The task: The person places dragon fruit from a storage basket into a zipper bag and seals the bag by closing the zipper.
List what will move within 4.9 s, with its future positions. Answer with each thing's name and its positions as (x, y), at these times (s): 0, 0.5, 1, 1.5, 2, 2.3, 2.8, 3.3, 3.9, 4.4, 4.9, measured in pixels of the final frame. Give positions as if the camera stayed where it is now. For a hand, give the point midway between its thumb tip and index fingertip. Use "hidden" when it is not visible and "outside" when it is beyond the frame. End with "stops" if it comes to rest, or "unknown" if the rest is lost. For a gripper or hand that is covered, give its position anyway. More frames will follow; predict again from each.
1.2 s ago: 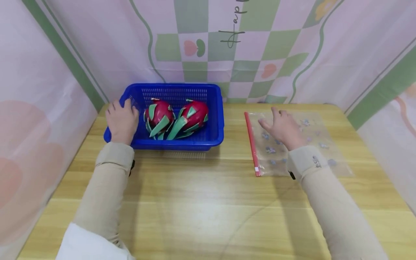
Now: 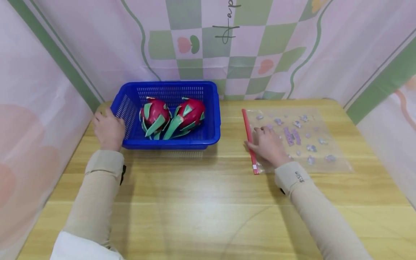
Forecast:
clear zipper bag with red zip: (294, 140) (293, 139) (291, 138) (292, 134) (294, 131) (295, 130) (293, 127) (289, 126) (287, 125) stops
right hand: (259, 135) (258, 137) (260, 142) (266, 135) (270, 129) (270, 130) (269, 130) (268, 128) stops

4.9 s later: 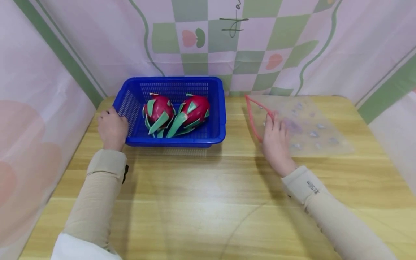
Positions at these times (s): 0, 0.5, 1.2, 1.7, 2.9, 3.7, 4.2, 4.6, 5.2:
left hand: (124, 113) (124, 112) (124, 113) (124, 113) (159, 89) (200, 105) (197, 112) stops
right hand: (276, 126) (279, 125) (282, 123) (286, 123) stops

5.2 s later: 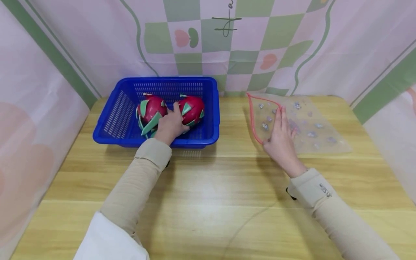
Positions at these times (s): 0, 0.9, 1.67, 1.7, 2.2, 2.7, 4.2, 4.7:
clear zipper bag with red zip: (293, 123) hidden (297, 126) (297, 126) (299, 125) (299, 125) (305, 120) (304, 120)
red dragon fruit with green leaves: (189, 112) (192, 112) (191, 111) (191, 111) (191, 111) (193, 111) (222, 90) (245, 97)
left hand: (192, 114) (197, 113) (198, 112) (198, 112) (198, 113) (201, 113) (228, 99) (249, 106)

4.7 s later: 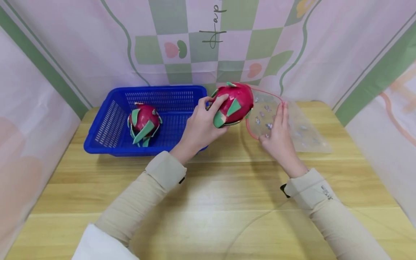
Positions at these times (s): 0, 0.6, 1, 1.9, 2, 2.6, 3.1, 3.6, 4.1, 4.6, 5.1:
clear zipper bag with red zip: (288, 123) (286, 124) (282, 127) (273, 127) (273, 127) (273, 128) (274, 129) (272, 128) (273, 129) stops
red dragon fruit with green leaves: (233, 103) (242, 113) (242, 117) (240, 120) (240, 120) (241, 121) (243, 124) (240, 124) (243, 125) (246, 131) (247, 130)
left hand: (236, 112) (245, 119) (246, 122) (244, 121) (243, 121) (241, 123) (243, 128) (243, 124) (248, 123) (250, 127) (251, 128)
right hand: (281, 120) (278, 121) (270, 123) (259, 124) (258, 124) (260, 127) (261, 129) (262, 129) (261, 129) (266, 130) (268, 131)

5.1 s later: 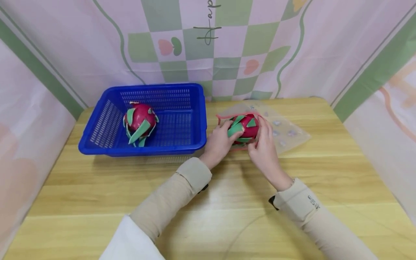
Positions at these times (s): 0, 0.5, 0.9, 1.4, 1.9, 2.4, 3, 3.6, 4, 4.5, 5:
clear zipper bag with red zip: (273, 127) (272, 127) (271, 125) (272, 125) (271, 126) (270, 124) (264, 123) stops
red dragon fruit with green leaves: (244, 129) (243, 126) (243, 127) (244, 125) (244, 122) (248, 113) (243, 112) (243, 112) (243, 111) (246, 116) (245, 116)
left hand: (248, 126) (241, 125) (239, 126) (241, 126) (240, 119) (240, 116) (233, 114) (236, 116) (236, 115) (234, 116) (233, 117)
right hand: (265, 129) (264, 126) (266, 124) (264, 129) (261, 133) (260, 134) (260, 135) (260, 135) (258, 133) stops

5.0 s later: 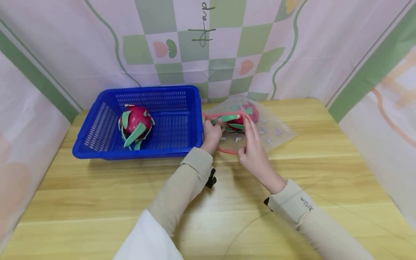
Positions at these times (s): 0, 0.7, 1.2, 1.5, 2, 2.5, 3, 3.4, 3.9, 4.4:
clear zipper bag with red zip: (257, 125) (255, 124) (253, 124) (253, 125) (251, 124) stops
left hand: (229, 118) (226, 114) (231, 115) (229, 121) (231, 134) (195, 113) (148, 111) (143, 117) stops

